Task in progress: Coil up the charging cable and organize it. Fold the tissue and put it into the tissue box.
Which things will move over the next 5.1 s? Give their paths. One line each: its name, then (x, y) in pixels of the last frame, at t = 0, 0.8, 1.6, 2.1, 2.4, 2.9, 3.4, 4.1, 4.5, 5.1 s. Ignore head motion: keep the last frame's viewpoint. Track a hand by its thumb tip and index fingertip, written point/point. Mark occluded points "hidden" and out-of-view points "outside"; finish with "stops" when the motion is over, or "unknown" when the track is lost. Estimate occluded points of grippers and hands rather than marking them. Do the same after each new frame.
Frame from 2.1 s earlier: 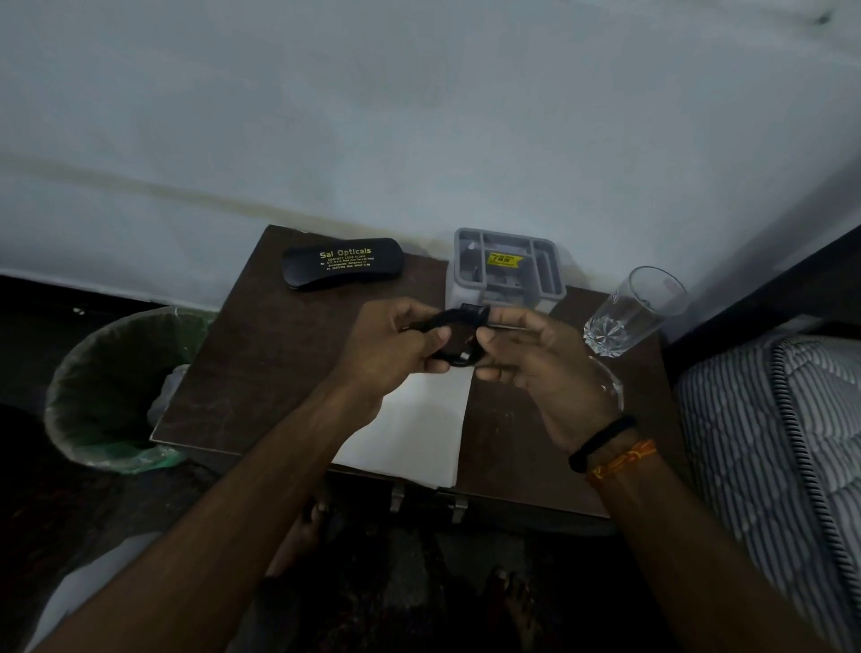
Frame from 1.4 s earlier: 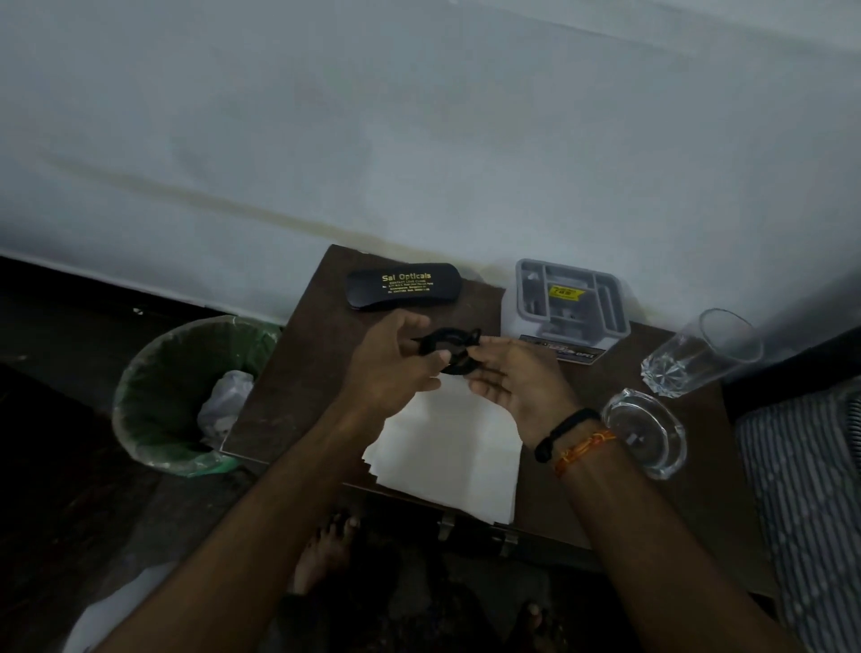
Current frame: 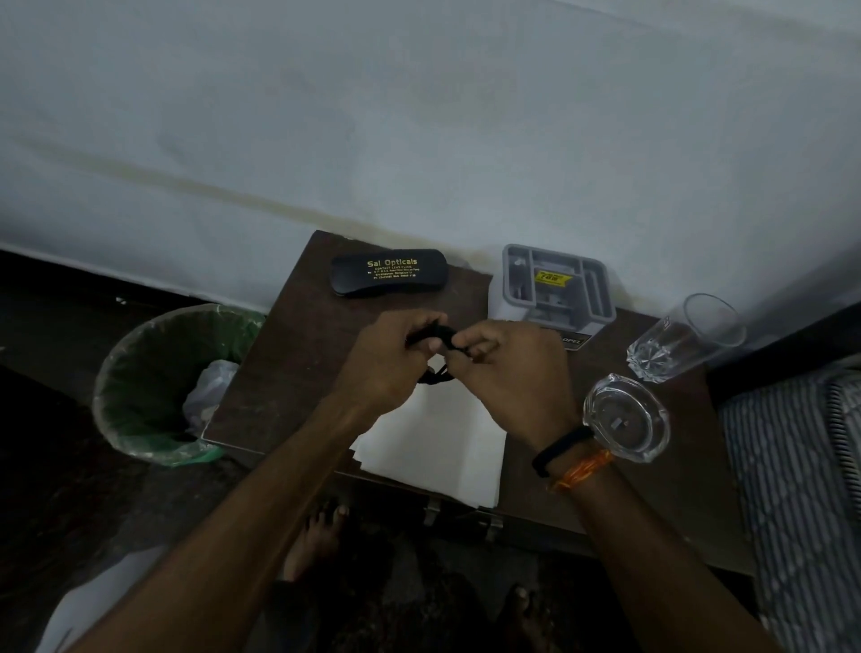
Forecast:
coiled black charging cable: (433, 353) (443, 351) (443, 323) (427, 313) stops
bunch of white tissues: (437, 434) (437, 434) (437, 434) (437, 434) (425, 418) (437, 417) (434, 414) (434, 423) (436, 419) (485, 355)
left hand: (433, 340)/(445, 316) (443, 334)/(452, 329) (405, 327)/(386, 312) (396, 366)/(387, 353) (403, 384)/(393, 357) (415, 406)/(410, 384) (401, 398)/(385, 374) (407, 404)/(402, 374) (406, 400)/(399, 362) (419, 286)/(421, 332)
right hand: (451, 348)/(451, 340) (473, 357)/(463, 341) (451, 331)/(460, 329) (457, 351)/(455, 344) (442, 421)/(458, 355) (465, 414)/(479, 385) (466, 415)/(481, 384) (464, 428)/(474, 388) (470, 422)/(476, 386) (516, 367)/(505, 330)

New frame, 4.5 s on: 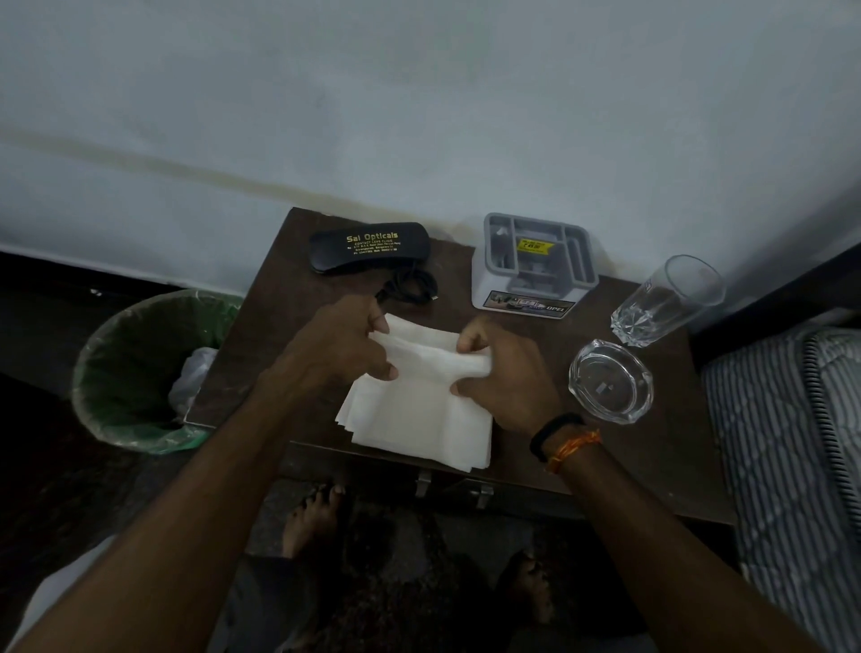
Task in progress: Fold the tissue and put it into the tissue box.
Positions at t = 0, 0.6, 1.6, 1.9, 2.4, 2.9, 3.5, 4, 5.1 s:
bunch of white tissues: (425, 393) (473, 327) (498, 367) (533, 380) (527, 356) (543, 354) (543, 374) (554, 367) (547, 342)
left hand: (392, 373)/(383, 335) (398, 253)/(404, 303) (465, 350)/(475, 322) (486, 366)/(501, 330) (514, 351)/(494, 310) (539, 352)/(525, 304) (500, 355)/(524, 349) (480, 328)/(501, 339) (516, 353)/(494, 333)
right hand: (457, 392)/(462, 355) (500, 333)/(489, 298) (519, 349)/(496, 339) (561, 382)/(560, 347) (545, 363)/(528, 333) (538, 365)/(523, 323) (561, 369)/(556, 357) (583, 371)/(607, 375) (545, 334)/(529, 328)

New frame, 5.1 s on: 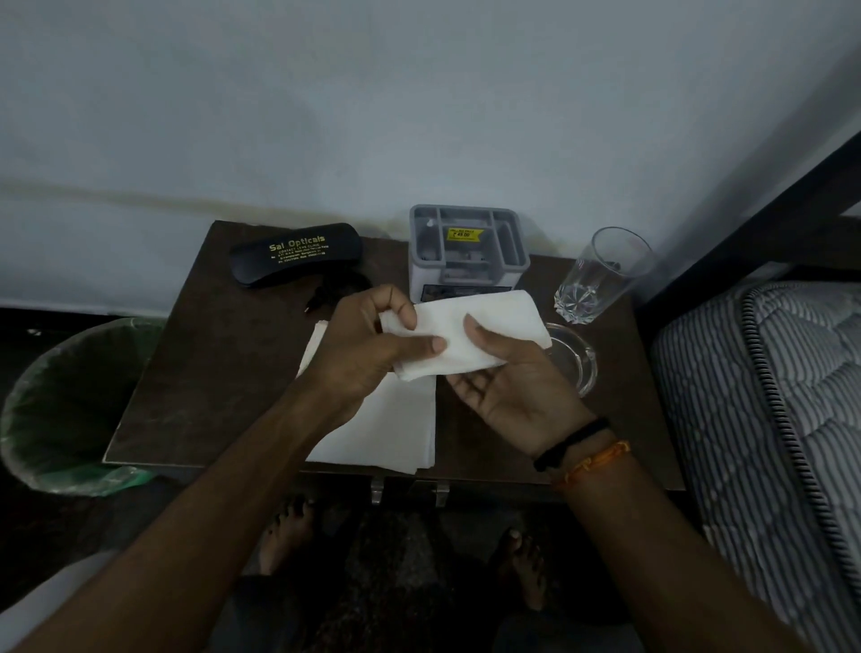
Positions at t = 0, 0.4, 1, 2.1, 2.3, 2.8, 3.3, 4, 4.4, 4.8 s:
bunch of white tissues: (465, 333) (469, 330) (513, 323) (482, 340) (479, 343) (464, 344) (457, 310) (499, 143) (493, 153) (491, 160)
left hand: (441, 347)/(413, 329) (450, 348)/(446, 317) (481, 339)/(485, 309) (471, 346)/(473, 318) (467, 348)/(461, 288) (453, 360)/(464, 312) (439, 305)/(414, 258) (472, 170)/(460, 163) (462, 187)/(450, 183) (457, 204)/(440, 210)
right hand: (466, 324)/(456, 320) (469, 327)/(474, 301) (497, 336)/(515, 293) (501, 333)/(520, 298) (494, 351)/(488, 332) (475, 359)/(481, 315) (469, 331)/(468, 312) (504, 175)/(519, 185) (484, 198)/(491, 186) (480, 216)/(487, 208)

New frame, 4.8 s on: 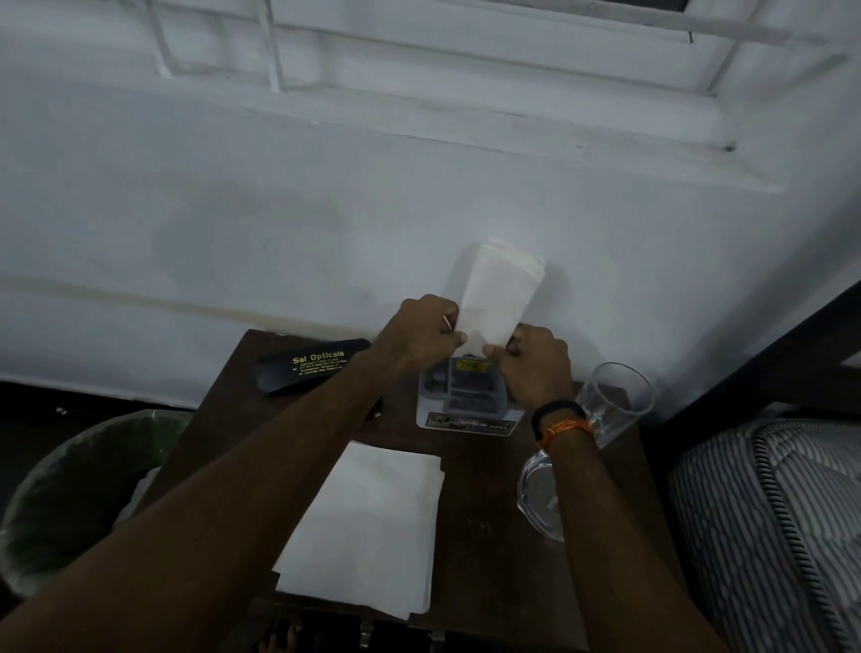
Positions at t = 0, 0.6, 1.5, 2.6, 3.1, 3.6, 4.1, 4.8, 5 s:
bunch of white tissues: (496, 298) (497, 310) (485, 319) (479, 323) (483, 334) (478, 341) stops
left hand: (465, 334)/(448, 339) (464, 353)/(450, 350) (464, 364)/(452, 337) (466, 359)/(449, 320) (465, 361)/(455, 331) (465, 365)/(453, 337) (461, 369)/(444, 342) (345, 470)/(335, 433) (341, 484)/(326, 457)
right hand: (486, 344)/(493, 336) (493, 358)/(496, 351) (493, 342)/(505, 350) (479, 348)/(495, 346) (491, 347)/(499, 340) (487, 353)/(499, 354) (488, 363)/(501, 337) (423, 519)/(448, 490) (420, 538)/(441, 513)

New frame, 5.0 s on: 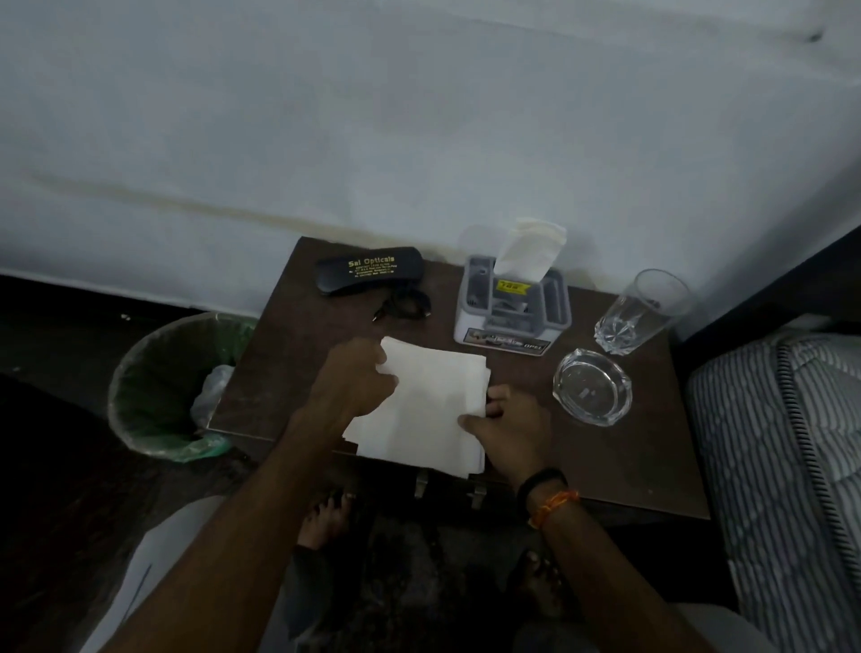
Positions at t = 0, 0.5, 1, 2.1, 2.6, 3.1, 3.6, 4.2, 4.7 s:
bunch of white tissues: (422, 405) (420, 416) (445, 387) (475, 368) (472, 371) (481, 375) (480, 383) (484, 387) (484, 375)
left hand: (395, 374)/(380, 354) (392, 393)/(378, 389) (407, 354)/(405, 350) (463, 380)/(463, 343) (442, 377)/(448, 347) (463, 376)/(456, 346) (460, 363)/(467, 359) (446, 366)/(463, 362) (435, 363)/(444, 362)
right hand: (462, 418)/(478, 402) (441, 418)/(451, 404) (460, 386)/(454, 373) (479, 383)/(487, 351) (487, 388)/(487, 361) (482, 379)/(482, 354) (499, 382)/(485, 367) (504, 372)/(491, 368) (525, 373)/(524, 377)

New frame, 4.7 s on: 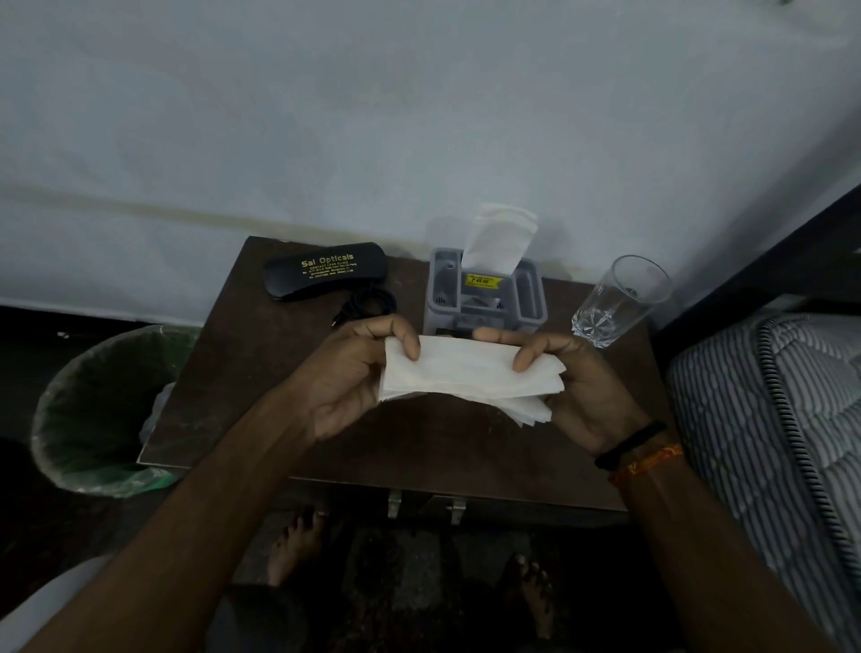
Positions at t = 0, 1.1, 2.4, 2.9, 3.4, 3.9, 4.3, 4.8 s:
bunch of white tissues: (468, 373) (453, 411) (490, 298) (519, 243) (520, 230) (506, 239) (512, 247) (504, 250)
left hand: (411, 361)/(420, 360) (464, 445)/(473, 407) (469, 335)/(459, 331) (481, 286)/(451, 265) (476, 271)/(484, 266) (470, 281)/(479, 275) (463, 289)/(477, 276) (463, 299)/(472, 289)
right hand: (515, 366)/(514, 371) (481, 369)/(468, 359) (511, 323)/(537, 309) (527, 285)/(561, 248) (510, 283)/(527, 262) (501, 289)/(511, 277) (508, 294)/(517, 295) (505, 293)/(515, 298)

